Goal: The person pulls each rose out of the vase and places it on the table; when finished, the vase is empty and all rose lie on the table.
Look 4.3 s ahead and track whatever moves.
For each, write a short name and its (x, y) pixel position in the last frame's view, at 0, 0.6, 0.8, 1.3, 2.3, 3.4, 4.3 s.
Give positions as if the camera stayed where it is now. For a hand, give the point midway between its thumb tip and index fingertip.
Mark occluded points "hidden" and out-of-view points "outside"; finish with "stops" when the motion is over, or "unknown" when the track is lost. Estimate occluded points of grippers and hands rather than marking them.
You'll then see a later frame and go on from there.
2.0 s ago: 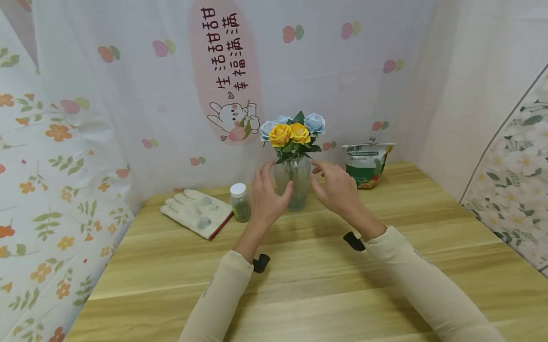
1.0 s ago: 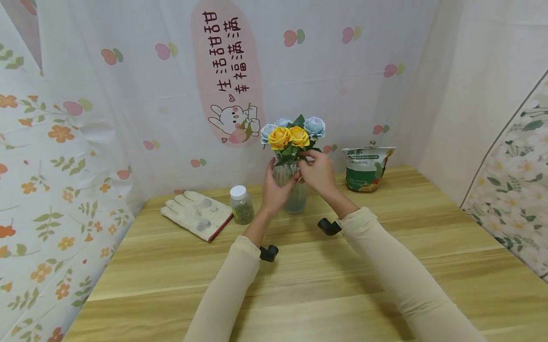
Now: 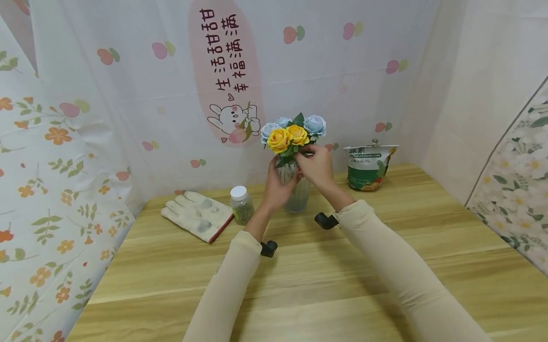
yellow rose: (297, 136) (303, 125) (303, 115) (308, 111) (307, 116) (313, 112) (311, 113)
right hand: (298, 150) (302, 139) (304, 132) (310, 122) (305, 142) (310, 137) (304, 139)

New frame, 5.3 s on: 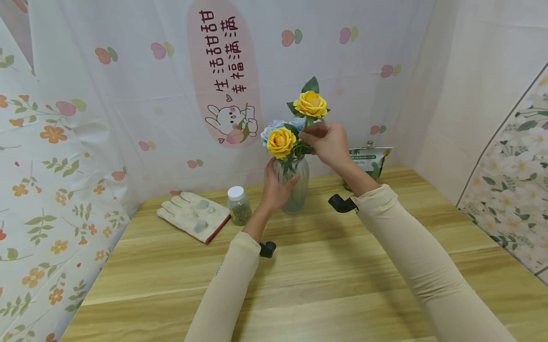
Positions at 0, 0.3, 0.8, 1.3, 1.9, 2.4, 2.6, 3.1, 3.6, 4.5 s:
yellow rose: (311, 105) (315, 100) (343, 81) (408, 55) (474, 53) (470, 78) (455, 95) (421, 119) (397, 143) (391, 164)
right hand: (304, 134) (308, 129) (325, 113) (362, 89) (404, 92) (410, 119) (408, 135) (403, 160) (396, 179) (399, 194)

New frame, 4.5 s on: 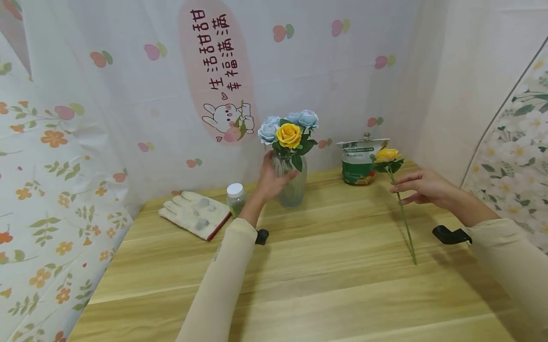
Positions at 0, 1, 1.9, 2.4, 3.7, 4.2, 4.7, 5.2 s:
yellow rose: (387, 156) (376, 175) (374, 182) stops
right hand: (397, 185) (393, 200) (395, 206) (395, 203) (370, 178) (346, 178) (321, 173) (299, 163)

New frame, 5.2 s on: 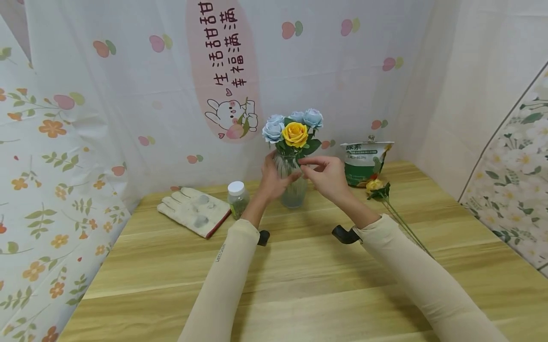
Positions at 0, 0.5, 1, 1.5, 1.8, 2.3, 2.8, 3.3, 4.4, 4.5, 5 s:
yellow rose: (295, 135) (295, 135) (294, 135) (296, 131) (301, 126) (310, 120) (313, 120) (323, 110) (404, 79) (410, 78) (412, 80)
right hand: (303, 163) (298, 154) (294, 153) (294, 149) (297, 144) (302, 138) (306, 136) (311, 129) (365, 100) (371, 100) (383, 114)

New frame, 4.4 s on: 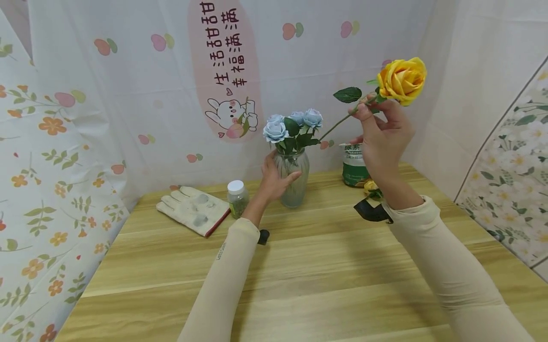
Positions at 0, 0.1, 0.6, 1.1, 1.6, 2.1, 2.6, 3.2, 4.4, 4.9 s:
yellow rose: (402, 81) (408, 80) (411, 82) (399, 96) (387, 115) (373, 131) (362, 151) (353, 169) (350, 184) (351, 187)
right hand: (365, 101) (370, 101) (382, 114) (382, 130) (380, 148) (376, 162) (371, 178) (365, 192) (362, 203) (366, 203)

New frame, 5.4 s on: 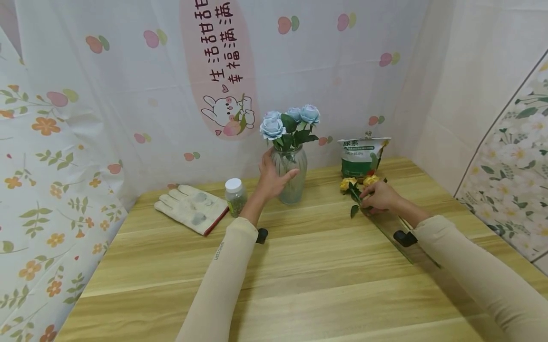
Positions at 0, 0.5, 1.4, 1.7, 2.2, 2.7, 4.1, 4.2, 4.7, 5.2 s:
light blue rose: (272, 128) (272, 128) (272, 128) (272, 128) (272, 128) (272, 129) (290, 122) (291, 121) (300, 114) (296, 114)
right hand: (364, 202) (365, 201) (339, 179) (322, 167) (290, 157) (283, 152) (289, 144) (290, 142) (294, 135) (293, 138)

